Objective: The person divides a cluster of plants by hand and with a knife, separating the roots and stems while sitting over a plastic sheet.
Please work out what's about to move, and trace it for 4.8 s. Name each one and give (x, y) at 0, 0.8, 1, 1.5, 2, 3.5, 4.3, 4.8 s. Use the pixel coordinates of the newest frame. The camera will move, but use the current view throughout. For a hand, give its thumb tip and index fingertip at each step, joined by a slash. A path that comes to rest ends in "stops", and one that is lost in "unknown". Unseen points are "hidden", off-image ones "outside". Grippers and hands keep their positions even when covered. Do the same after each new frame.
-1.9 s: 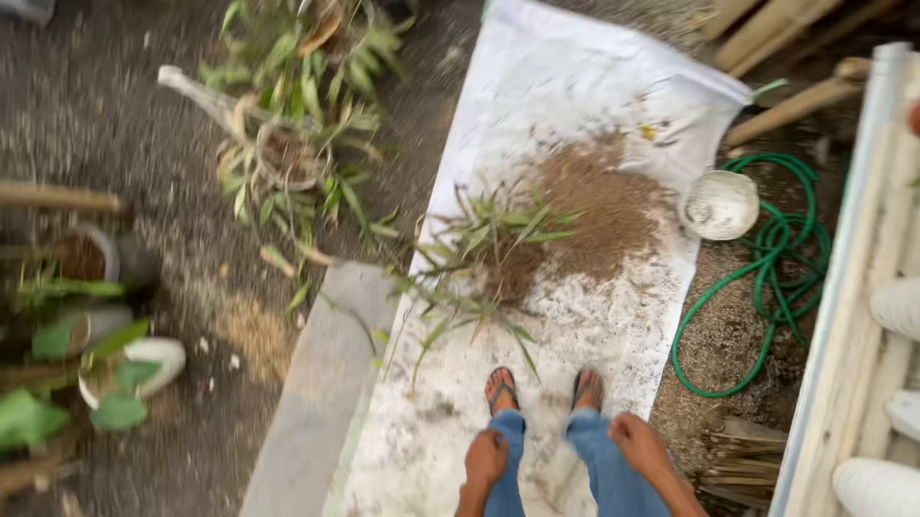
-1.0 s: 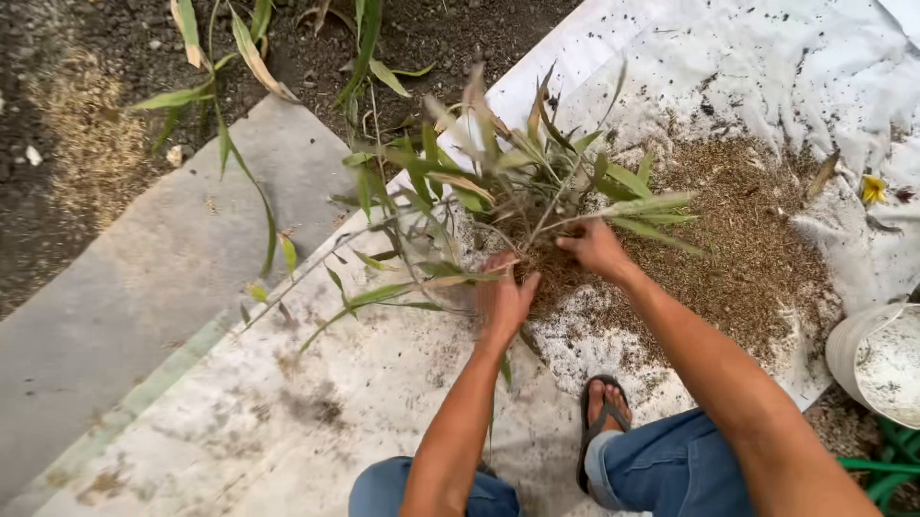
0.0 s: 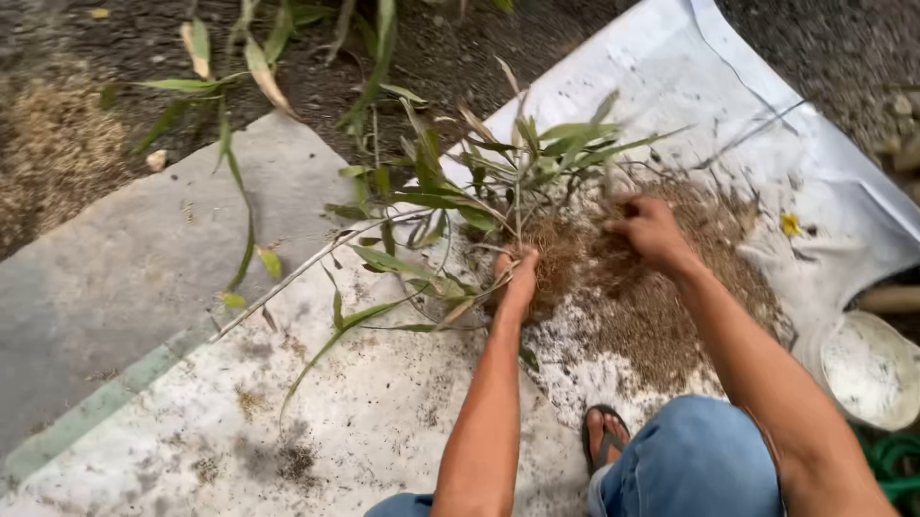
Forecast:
leafy plant cluster with large brown root ball: (539, 251) (559, 242) (564, 225) (548, 256) (534, 266) (589, 265) (551, 268) (598, 280)
left hand: (530, 249)/(528, 250) (498, 215)/(492, 201) (500, 197)/(493, 182) (464, 273)/(447, 266) (457, 301)/(447, 303) (434, 288)/(427, 266) (497, 313)/(479, 324) (472, 360)/(426, 396)
right hand: (594, 235)/(593, 220) (650, 145)/(646, 152) (637, 133)/(639, 135) (576, 183)/(572, 178) (551, 209)/(554, 204) (665, 162)/(673, 159) (597, 217)/(614, 214) (671, 235)/(667, 233)

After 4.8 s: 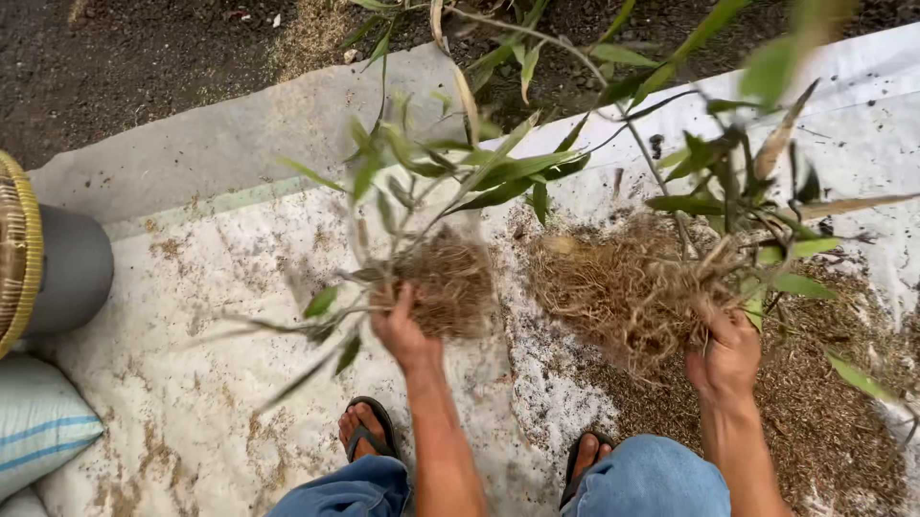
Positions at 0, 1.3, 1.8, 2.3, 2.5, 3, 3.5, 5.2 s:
leafy plant cluster with large brown root ball: (561, 280) (550, 265) (541, 264) stops
black-handled knife: hidden hidden hidden outside outside outside outside (531, 180)
left hand: (408, 275)/(378, 286) (463, 270)/(459, 270) (222, 324)/(223, 318) (221, 365)/(183, 397) (230, 353)/(186, 393) (243, 350)/(203, 393) (233, 349)/(201, 392) unknown

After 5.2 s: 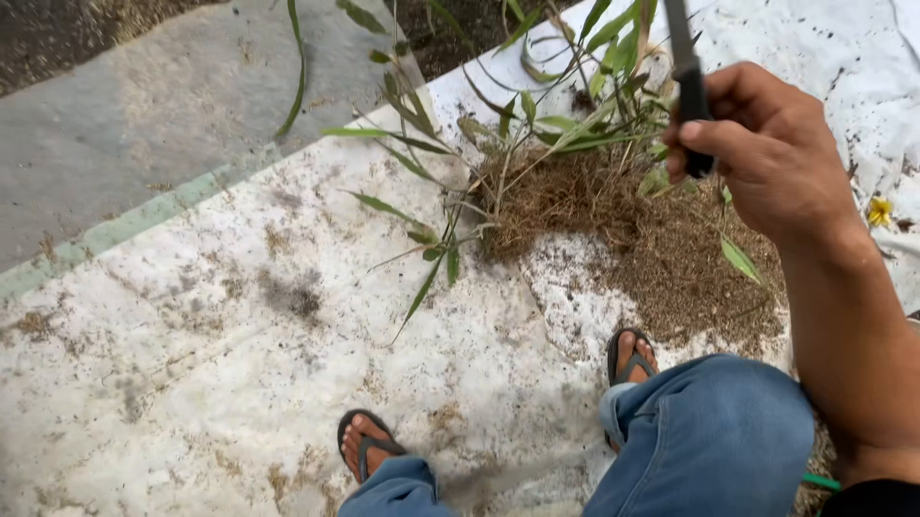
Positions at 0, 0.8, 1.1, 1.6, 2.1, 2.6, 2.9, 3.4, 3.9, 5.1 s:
small leafy plant division with roots: hidden (672, 186) (751, 215) (666, 121) (469, 238) (521, 188) (533, 192) (570, 235) (672, 267) (698, 222)
black-handled knife: (687, 75) (734, 158) (822, 201) (751, 109) (696, 295) (776, 264) (666, 298) (789, 298) (708, 293) hidden
right hand: (673, 135)/(664, 110) (692, 165)/(695, 169) (777, 199)/(775, 216) (675, 147)/(684, 168) (640, 302)/(621, 276) (721, 261)/(711, 238) (634, 293)/(599, 278) (743, 292)/(746, 283) (671, 294)/(682, 268) (689, 291)/(699, 273)

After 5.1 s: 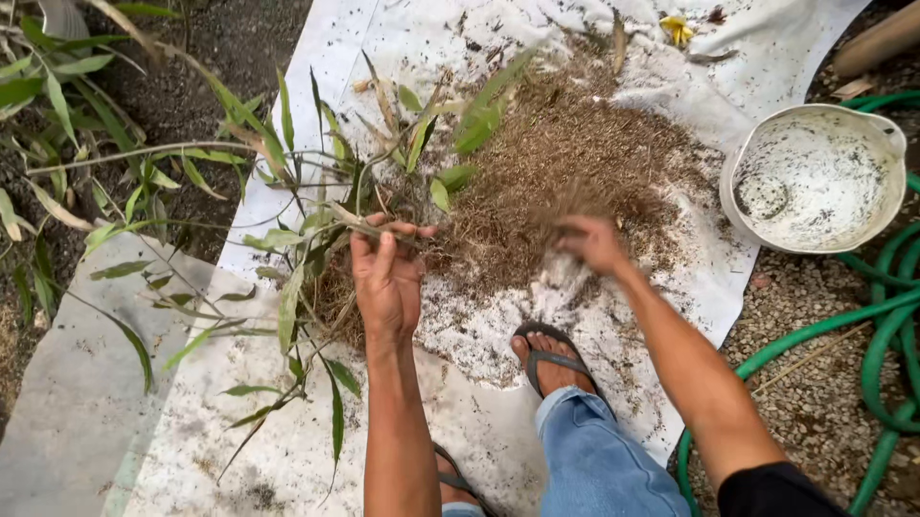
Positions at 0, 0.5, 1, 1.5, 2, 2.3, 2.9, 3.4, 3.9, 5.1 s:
small leafy plant division with roots: (431, 244) (430, 233) (532, 228) (522, 233) (529, 222) (535, 223) (512, 216) (521, 226) (525, 228) (541, 210)
black-handled knife: hidden hidden (622, 209) (679, 208) (606, 206) (589, 205) (627, 253) (614, 187) (656, 222) hidden
left hand: (385, 231)/(379, 211) (381, 224)/(374, 204) (504, 240)/(505, 227) (501, 227)/(506, 219) (520, 218)/(521, 207) (521, 218)/(524, 208) (476, 221)/(482, 204) (496, 246)/(507, 243) (491, 245)/(492, 246) (526, 220)/(515, 211)
right hand: (550, 254)/(550, 229) (494, 261)/(490, 249) (597, 213)/(606, 230) (629, 231)/(640, 220) (579, 233)/(583, 225) (564, 232)/(569, 229) (607, 258)/(599, 253) (574, 205)/(581, 200) (626, 239)/(628, 232) (561, 208)/(565, 190)

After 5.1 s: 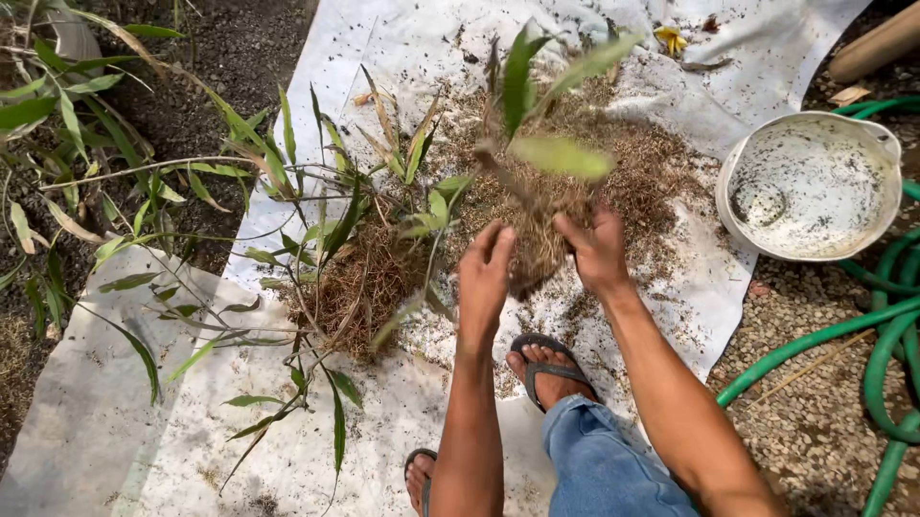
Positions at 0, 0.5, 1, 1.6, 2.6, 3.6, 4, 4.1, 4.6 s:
small leafy plant division with roots: (529, 223) (508, 231) (520, 223) (522, 214) (512, 211) (505, 214) (515, 221) (520, 213) (518, 187)
black-handled knife: hidden (624, 234) (609, 236) (593, 239) (588, 203) (595, 200) (632, 204) (635, 209) (624, 223)
left hand: (512, 234)/(503, 224) (500, 214)/(506, 216) (515, 212)/(522, 205) (513, 209)/(497, 199) (488, 195)/(477, 180) (479, 208)/(451, 203) (492, 210)/(468, 200) (492, 207)/(471, 196) (495, 201)/(482, 190)
right hand: (549, 220)/(553, 203) (577, 231)/(586, 225) (541, 232)/(546, 231) (560, 246)/(565, 237) (549, 221)/(549, 210) (568, 212)/(571, 192) (599, 213)/(603, 209) (607, 211)/(605, 210) (615, 239)/(613, 231)

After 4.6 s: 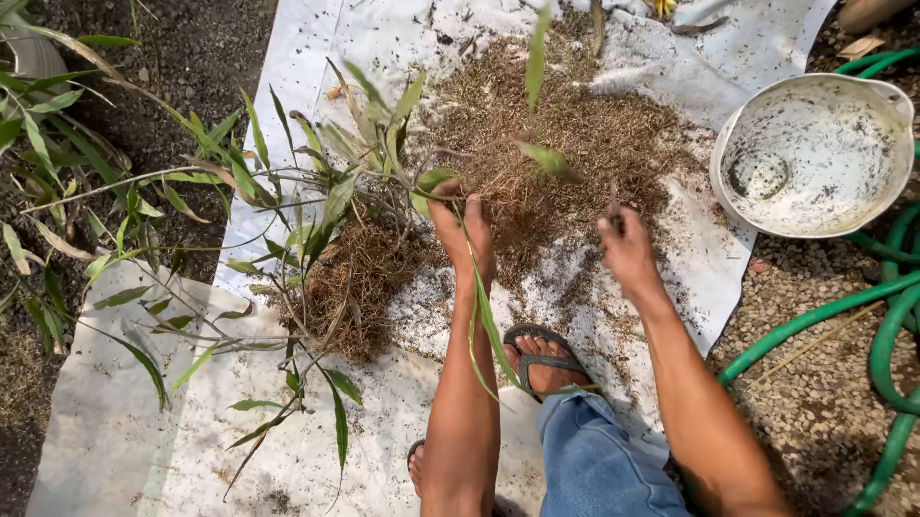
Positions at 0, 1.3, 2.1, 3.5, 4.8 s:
small leafy plant division with roots: (496, 184) (517, 226) (499, 223) (506, 236) (496, 242)
black-handled knife: (614, 211) (536, 271) (530, 262) (575, 246) (593, 209)
left hand: (474, 199)/(459, 189) (495, 232)/(483, 229) (472, 226)/(455, 222) (497, 229)/(482, 241) (507, 252)/(504, 261)
right hand: (605, 228)/(604, 219) (537, 252)/(533, 244) (535, 248)/(522, 231) (578, 228)/(565, 229) (593, 199)/(581, 196)

